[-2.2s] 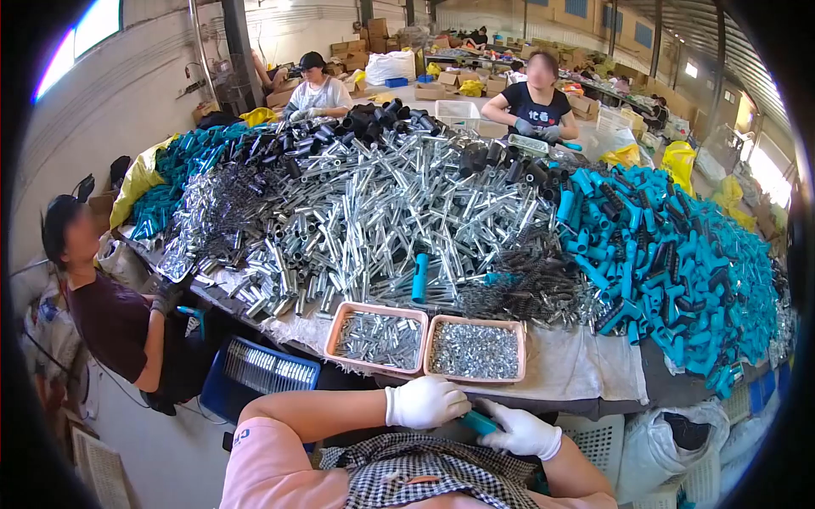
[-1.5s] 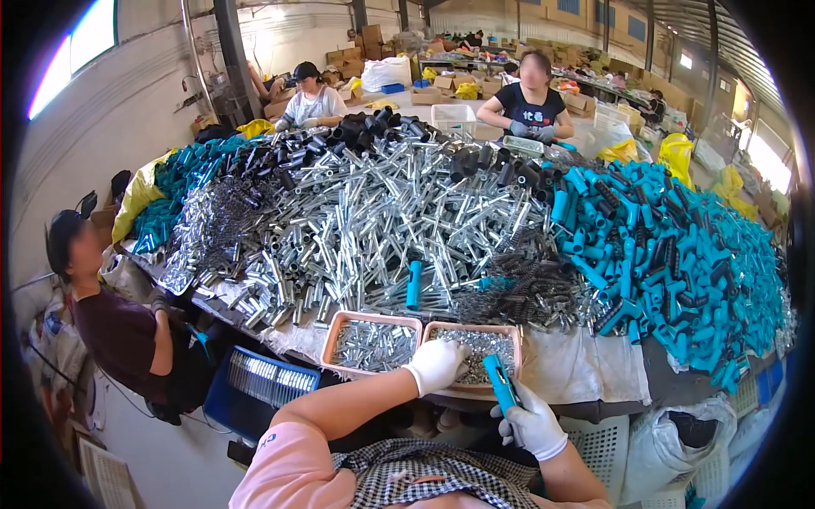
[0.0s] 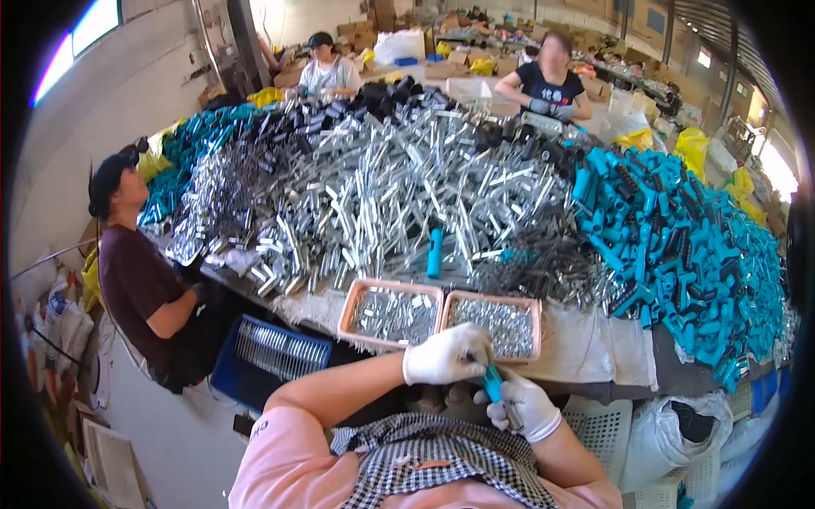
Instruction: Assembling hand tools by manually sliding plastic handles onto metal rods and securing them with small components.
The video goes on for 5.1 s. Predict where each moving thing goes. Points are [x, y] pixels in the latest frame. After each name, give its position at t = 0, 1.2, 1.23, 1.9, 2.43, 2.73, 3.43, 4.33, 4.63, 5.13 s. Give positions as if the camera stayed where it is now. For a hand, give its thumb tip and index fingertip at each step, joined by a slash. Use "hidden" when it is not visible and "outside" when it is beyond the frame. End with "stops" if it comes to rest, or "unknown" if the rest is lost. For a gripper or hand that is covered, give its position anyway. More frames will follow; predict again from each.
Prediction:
teal barrel with metal tube: [493, 383] [495, 317] [492, 315] [496, 336] [499, 362] [497, 365] [501, 356] [545, 294] stops
left hand: [480, 374]/[479, 368] [474, 349]/[456, 342] [472, 350]/[455, 342] [468, 315]/[476, 308] [483, 360]/[481, 350] [482, 364]/[480, 344] [484, 362]/[485, 340] [528, 145]/[519, 136] [506, 173]/[496, 165] [467, 247]/[457, 224]
right hand: [501, 385]/[483, 369] [505, 345]/[505, 311] [505, 345]/[504, 312] [512, 345]/[495, 345] [507, 364]/[487, 348] [503, 377]/[491, 350] [503, 381]/[501, 334] [552, 312]/[536, 300] [550, 313]/[537, 296] [560, 316]/[539, 309]

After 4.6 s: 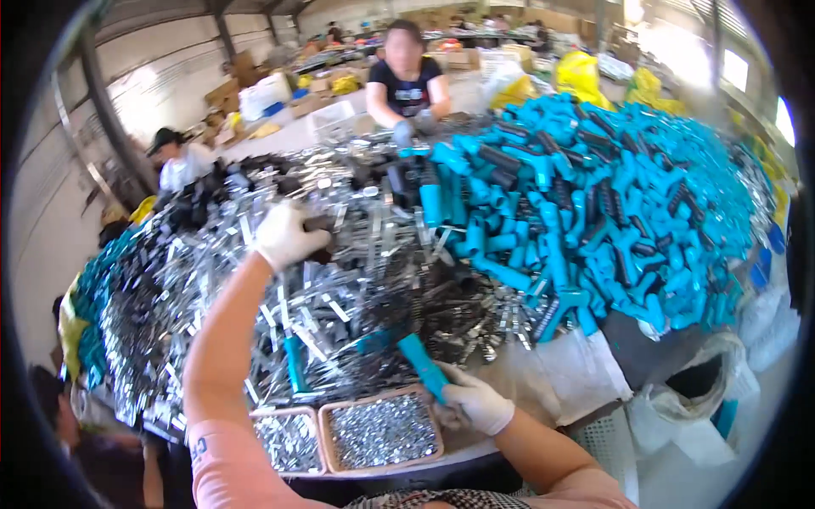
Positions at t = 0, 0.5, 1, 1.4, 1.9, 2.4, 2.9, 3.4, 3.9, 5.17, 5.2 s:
teal barrel with metal tube: [425, 366] [425, 378] [368, 493] outside [351, 497] outside outside [373, 470] hidden hidden hidden
black plastic sleeve: hidden [298, 339] [273, 443] [280, 457] [294, 468] [326, 486] [343, 501] [372, 483] [400, 492] [367, 499] [366, 498]
left hand: [328, 237]/[317, 229] [312, 355]/[294, 330] [259, 459]/[267, 412] [262, 454]/[275, 433] [290, 477]/[292, 454] [302, 483]/[319, 458] [327, 474]/[356, 480] [389, 505]/[386, 499] [406, 503]/[394, 488] [355, 507]/[347, 491] [352, 506]/[343, 491]
right hand: [442, 393]/[427, 366] [451, 400]/[429, 388] outside/[366, 487] outside/[347, 507] outside/[356, 494] outside/[347, 497] [380, 502]/[380, 478] [436, 366]/[432, 363] [415, 505]/[403, 459] outside/[408, 487] outside/[407, 487]

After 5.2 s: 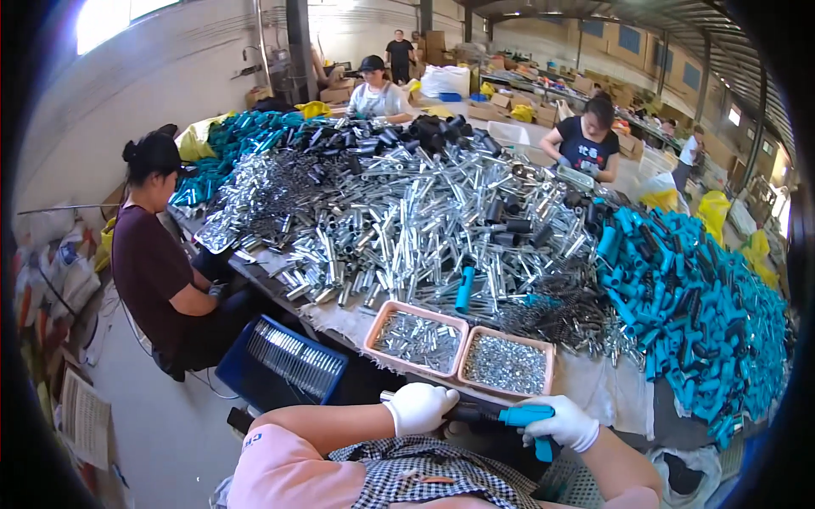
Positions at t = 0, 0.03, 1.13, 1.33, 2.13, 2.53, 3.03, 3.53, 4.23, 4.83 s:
teal barrel with metal tube: hidden hidden [410, 441] hidden hidden hidden hidden hidden hidden [455, 351]
black plastic sleeve: [469, 412] [468, 411] [459, 446] [468, 429] [461, 385] [455, 398] [449, 385] [471, 412] [463, 389] [446, 386]
teal pistol-grip handle: [532, 420] [529, 418] [517, 437] [511, 438] [516, 389] [502, 398] [503, 380] [524, 415] [500, 414] [446, 423]
left hand: [441, 421]/[443, 404] [439, 419]/[442, 402] [432, 464]/[444, 458] [448, 437]/[450, 421] [448, 393]/[449, 380] [442, 413]/[442, 401] [447, 409]/[446, 398] [458, 417]/[458, 404] [446, 385]/[457, 365] [461, 324]/[472, 338]
right hand: [525, 435]/[514, 411] [525, 434]/[512, 411] [509, 451]/[488, 447] [505, 446]/[490, 425] [543, 389]/[540, 364] [529, 415]/[521, 381] [540, 406]/[528, 379] [552, 392]/[539, 377] [495, 424]/[484, 414] [500, 419]/[509, 380]

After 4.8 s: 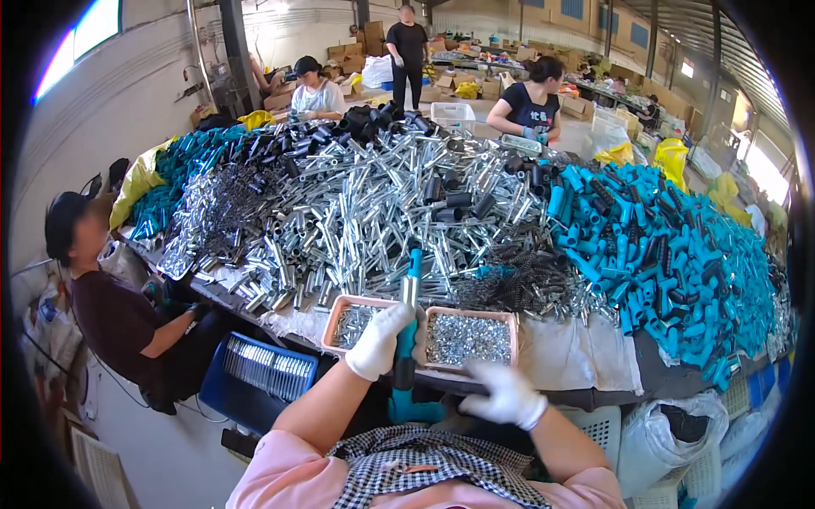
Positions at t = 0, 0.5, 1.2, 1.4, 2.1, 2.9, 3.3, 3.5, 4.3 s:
teal barrel with metal tube: [406, 336] [406, 371] [406, 419] [402, 417] [423, 416] [442, 415] hidden hidden hidden
teal pistol-grip handle: [410, 410] [369, 431] [368, 439] [366, 437] hidden hidden hidden hidden hidden
left hand: [406, 308]/[423, 321] [421, 405]/[408, 416] [421, 415]/[431, 416] [419, 411]/[428, 417] [437, 405]/[444, 409] [455, 425]/[456, 404] [449, 425]/[457, 408] [450, 431]/[459, 416] [436, 431]/[446, 419]
right hand: [470, 399]/[472, 357] [559, 319]/[562, 319] [550, 318]/[561, 300] [551, 320]/[561, 306] [548, 318]/[560, 311] [463, 416]/[450, 406] [455, 417]/[443, 413] [450, 432]/[448, 415] [441, 417]/[453, 406]

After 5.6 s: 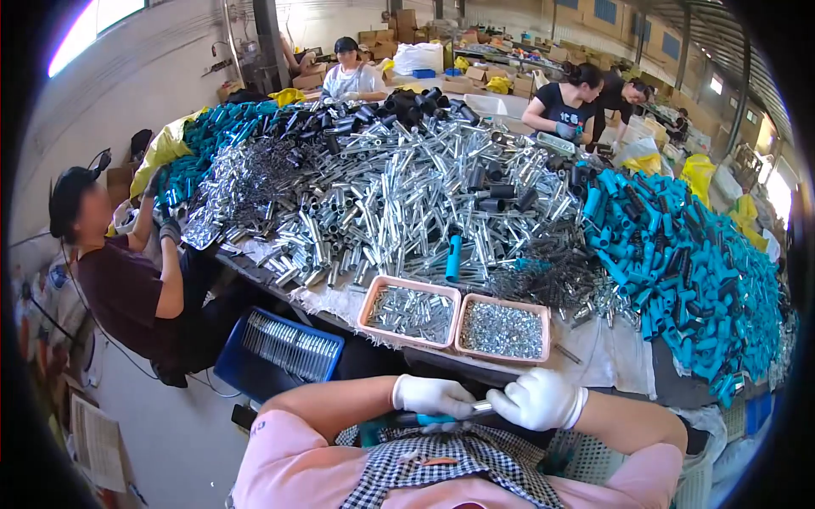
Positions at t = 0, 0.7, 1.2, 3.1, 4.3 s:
teal barrel with metal tube: [436, 417] [448, 406] [433, 408] hidden hidden
black plastic sleeve: [401, 420] [386, 387] [374, 390] hidden hidden
teal pistol-grip handle: [371, 430] [359, 370] [349, 374] [426, 416] hidden
metal nozzle tip: [488, 406] [484, 417] [468, 416] hidden hidden
left hand: [472, 414]/[462, 429] [454, 422]/[442, 407] [437, 416]/[434, 406] [496, 384]/[500, 374] [473, 378]/[471, 372]
right hand: [510, 407]/[496, 393] [471, 407]/[478, 422] [456, 409]/[469, 430] [501, 332]/[488, 350] [501, 325]/[490, 342]

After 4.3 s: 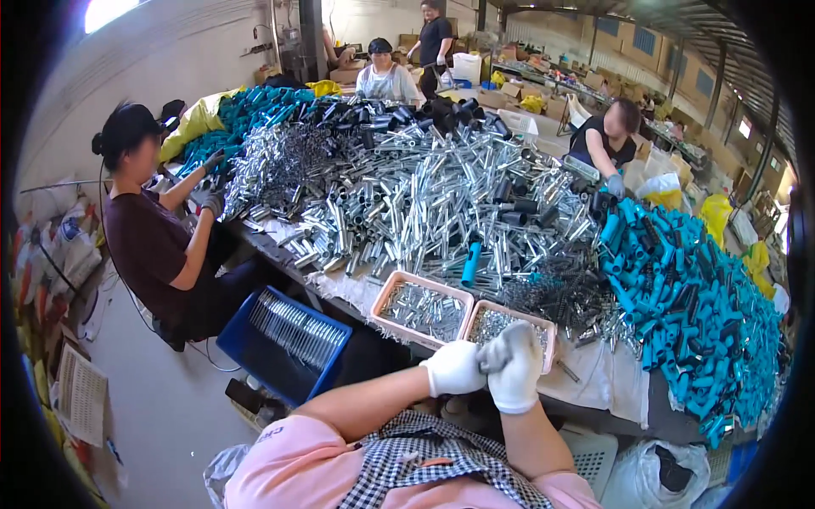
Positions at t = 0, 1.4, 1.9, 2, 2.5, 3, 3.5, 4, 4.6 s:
teal barrel with metal tube: hidden [442, 399] [446, 382] [447, 378] [451, 361] [446, 342] [447, 387] [462, 406] hidden
black plastic sleeve: hidden hidden hidden hidden [438, 384] [461, 370] [467, 396] [476, 413] hidden
teal pistol-grip handle: hidden [411, 414] [424, 406] [426, 405] [439, 412] [479, 396] [492, 413] [485, 426] hidden
metal nozzle tip: hidden hidden [488, 358] [498, 345] [470, 299] [409, 287] [431, 379] hidden hidden
left hand: [478, 381]/[478, 375] [469, 416]/[472, 409] [490, 365]/[478, 363] [491, 359]/[477, 357] [484, 332]/[475, 345] [437, 291]/[445, 313] [465, 383]/[475, 394] [481, 408]/[484, 417] [460, 389]/[468, 398]
right hand: [516, 330]/[503, 345] [482, 389]/[469, 384] [515, 314]/[503, 331] [519, 310]/[504, 316] [487, 358]/[486, 345] [457, 408]/[473, 366] [489, 414]/[482, 407] [478, 419]/[477, 421] [452, 368]/[451, 371]

